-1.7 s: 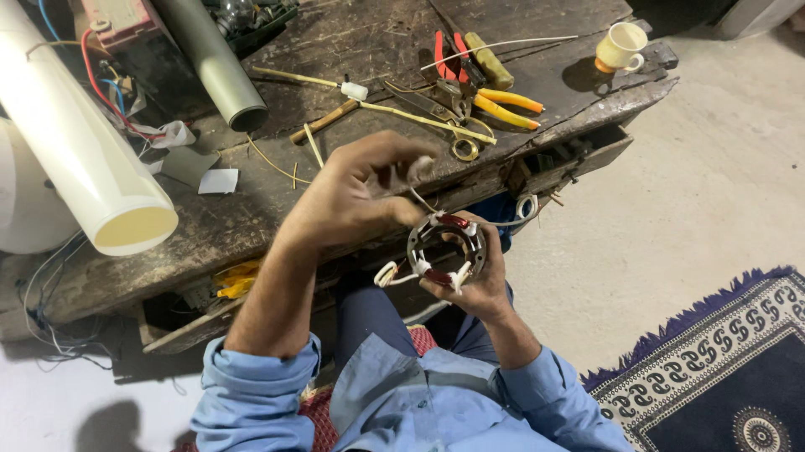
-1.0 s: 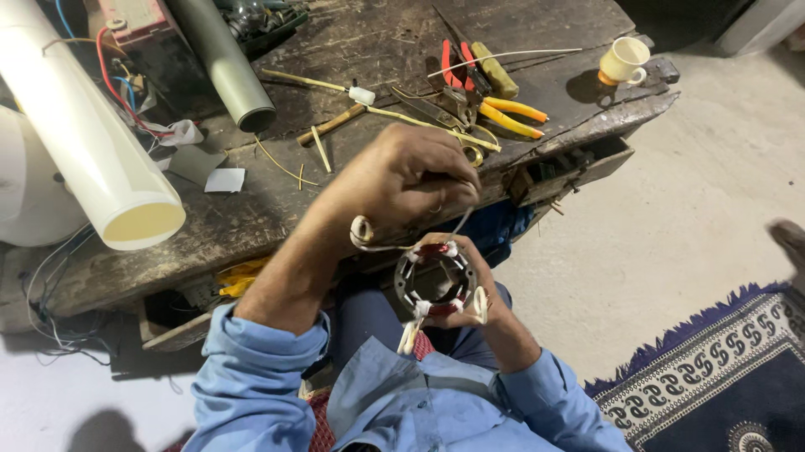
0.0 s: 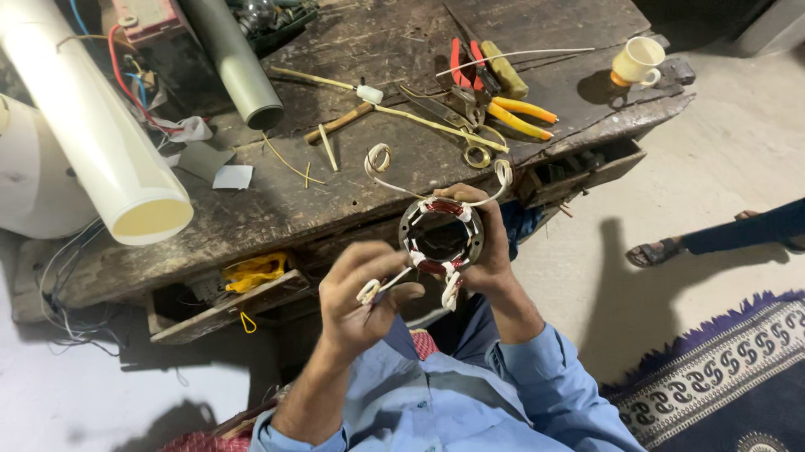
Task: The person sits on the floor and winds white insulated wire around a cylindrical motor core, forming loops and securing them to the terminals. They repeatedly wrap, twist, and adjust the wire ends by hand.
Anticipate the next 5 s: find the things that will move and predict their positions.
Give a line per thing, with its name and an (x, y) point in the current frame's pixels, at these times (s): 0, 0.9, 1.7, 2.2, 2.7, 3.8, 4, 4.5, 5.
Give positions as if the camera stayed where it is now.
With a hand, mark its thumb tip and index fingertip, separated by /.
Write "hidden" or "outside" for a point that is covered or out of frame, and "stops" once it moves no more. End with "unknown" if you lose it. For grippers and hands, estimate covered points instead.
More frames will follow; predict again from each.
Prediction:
cylindrical motor stator with white lead wires: (440, 236) (438, 212) (430, 201) (431, 206) (418, 180) (385, 105) (410, 98) (431, 124) (408, 146)
left hand: (420, 290)/(405, 260) (458, 317)/(474, 307) (442, 265)/(364, 192) (447, 246)/(391, 199) (452, 223)/(387, 145) (353, 108)/(380, 114) (391, 103)/(405, 86) (428, 148)/(437, 95) (420, 174)/(418, 115)
right hand: (428, 274)/(460, 196) (407, 242)/(461, 181) (402, 232)/(462, 170) (415, 237)/(454, 169) (416, 196)/(456, 148) (425, 176)/(426, 176) (437, 158)/(434, 156) (511, 165)/(505, 155) (453, 168)/(454, 144)

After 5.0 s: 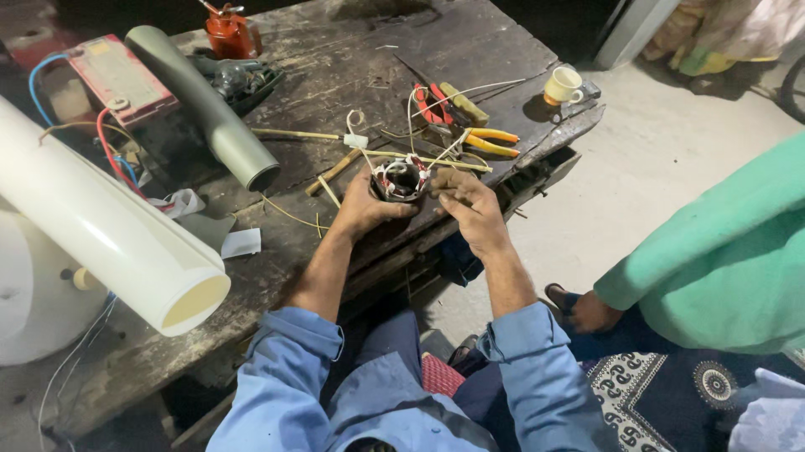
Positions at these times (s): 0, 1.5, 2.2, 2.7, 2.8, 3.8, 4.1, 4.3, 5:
left hand: (417, 209)/(400, 157) (360, 177)/(349, 142) (382, 127)/(390, 122) (389, 134)/(394, 134) (384, 134)/(390, 132) (351, 128)/(377, 134) (349, 126)/(355, 128) (420, 163)/(416, 142) (439, 164)/(451, 156)
right hand: (442, 198)/(438, 178) (476, 157)/(476, 132) (403, 130)/(395, 115) (407, 125)/(410, 127) (401, 127)/(403, 125) (509, 87)/(508, 79) (476, 126)/(470, 113) (464, 126)/(458, 117) (458, 110)/(463, 109)

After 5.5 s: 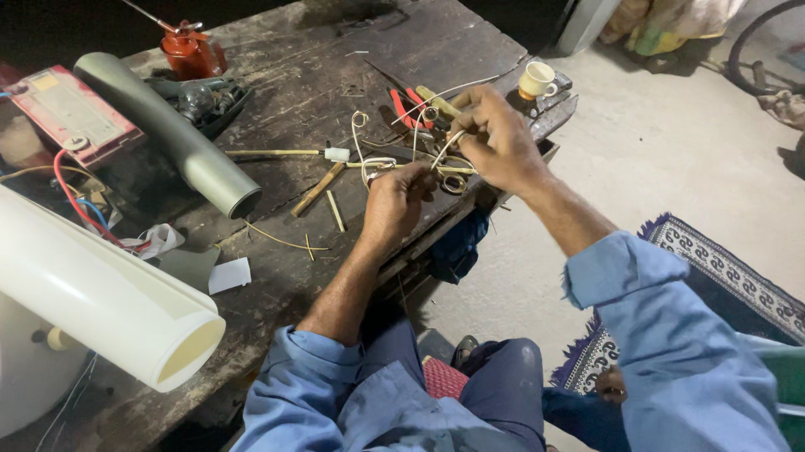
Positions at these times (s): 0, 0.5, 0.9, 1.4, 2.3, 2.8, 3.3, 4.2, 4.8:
cylindrical motor stator with white lead wires: (384, 180) (382, 188) (384, 190) (380, 190) (392, 202) stops
left hand: (429, 178)/(437, 176) (419, 187)/(435, 177) (422, 192)/(434, 186) (413, 199)/(418, 171) (371, 124)/(382, 128) (381, 152)/(387, 150) (366, 127)/(369, 124) (407, 226)/(389, 167) (413, 226)/(373, 177)
right hand: (455, 132)/(451, 122) outside (444, 129)/(444, 142) (546, 111)/(535, 127) (391, 124)/(400, 79) (385, 105)/(380, 91) (585, 110)/outside (621, 304)/(688, 261) (573, 358)/(576, 334)

